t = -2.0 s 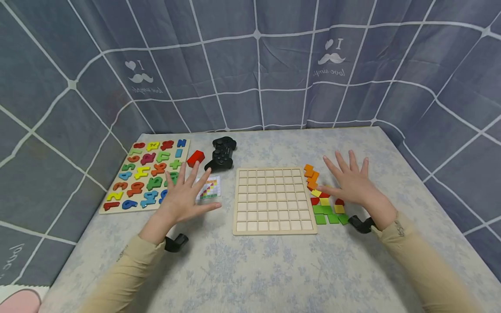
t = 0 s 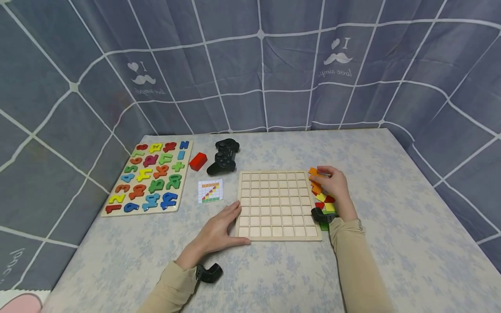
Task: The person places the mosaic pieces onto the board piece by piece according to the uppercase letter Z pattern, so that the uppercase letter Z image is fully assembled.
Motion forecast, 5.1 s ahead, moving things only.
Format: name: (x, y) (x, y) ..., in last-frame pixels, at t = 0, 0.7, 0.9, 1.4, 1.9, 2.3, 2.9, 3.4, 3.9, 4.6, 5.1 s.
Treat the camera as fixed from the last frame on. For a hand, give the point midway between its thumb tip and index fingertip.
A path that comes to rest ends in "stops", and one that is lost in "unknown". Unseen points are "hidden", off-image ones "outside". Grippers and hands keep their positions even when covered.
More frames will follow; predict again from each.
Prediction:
orange square tile: (313, 177) (313, 176) (316, 175) (302, 172) (262, 178) (255, 184) stops
right hand: (312, 172) (313, 175) (313, 175) (302, 171) (262, 175) (253, 180) (264, 172) (302, 160) (312, 164) (313, 168) (313, 170)

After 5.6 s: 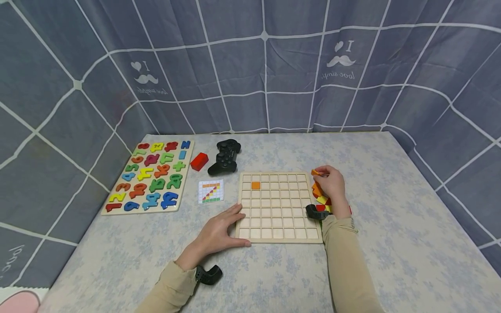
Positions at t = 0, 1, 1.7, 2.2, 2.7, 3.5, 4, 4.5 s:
orange square tile: (316, 172) (265, 183) stops
right hand: (314, 173) (265, 179) (265, 180) (281, 169) (304, 161) (321, 168) (320, 174) (321, 178)

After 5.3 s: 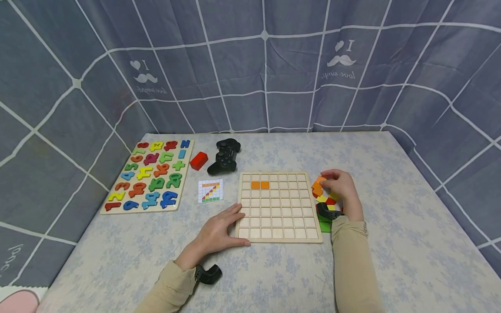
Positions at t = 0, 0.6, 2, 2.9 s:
orange square tile: (321, 180) (322, 176) (274, 184) (274, 185)
right hand: (319, 178) (321, 177) (273, 179) (292, 171)

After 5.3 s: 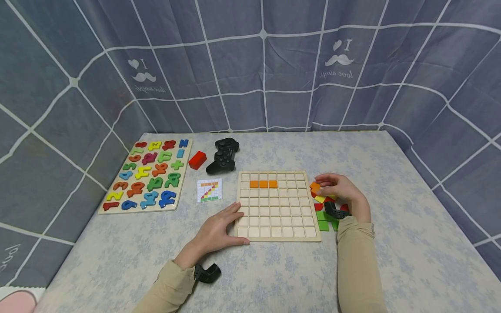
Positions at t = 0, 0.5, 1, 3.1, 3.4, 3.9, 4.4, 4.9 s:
orange square tile: (317, 190) (319, 189) (320, 185) (282, 184) stops
right hand: (315, 186) (314, 185) (315, 183) (291, 172) (304, 170) (311, 172) (313, 175) (314, 177)

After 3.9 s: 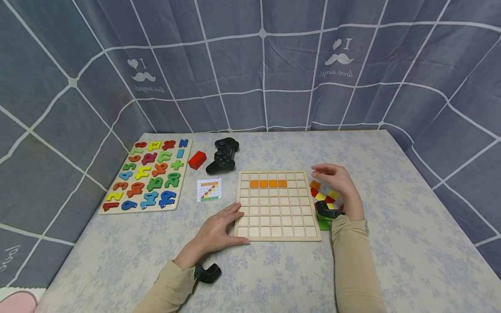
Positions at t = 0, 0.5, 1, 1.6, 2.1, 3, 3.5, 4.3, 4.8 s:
orange square tile: (315, 184) (315, 184) (314, 184) (314, 184) (314, 184) (315, 185) (316, 181) (294, 181) (291, 184)
right hand: (311, 171) (313, 175) (314, 177) (313, 182) (312, 183) (313, 183) (315, 180) (293, 177) (289, 181)

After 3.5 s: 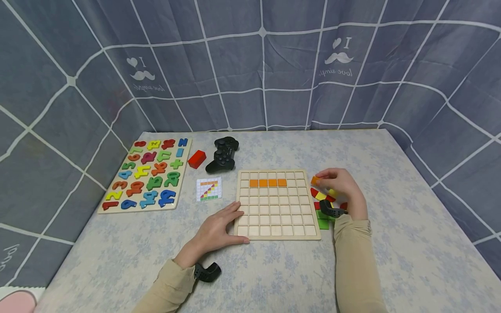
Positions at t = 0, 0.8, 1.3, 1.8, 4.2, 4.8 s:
orange square tile: (315, 180) (294, 180) stops
right hand: (314, 179) (293, 177) (289, 180) (298, 174) (331, 191) (330, 192)

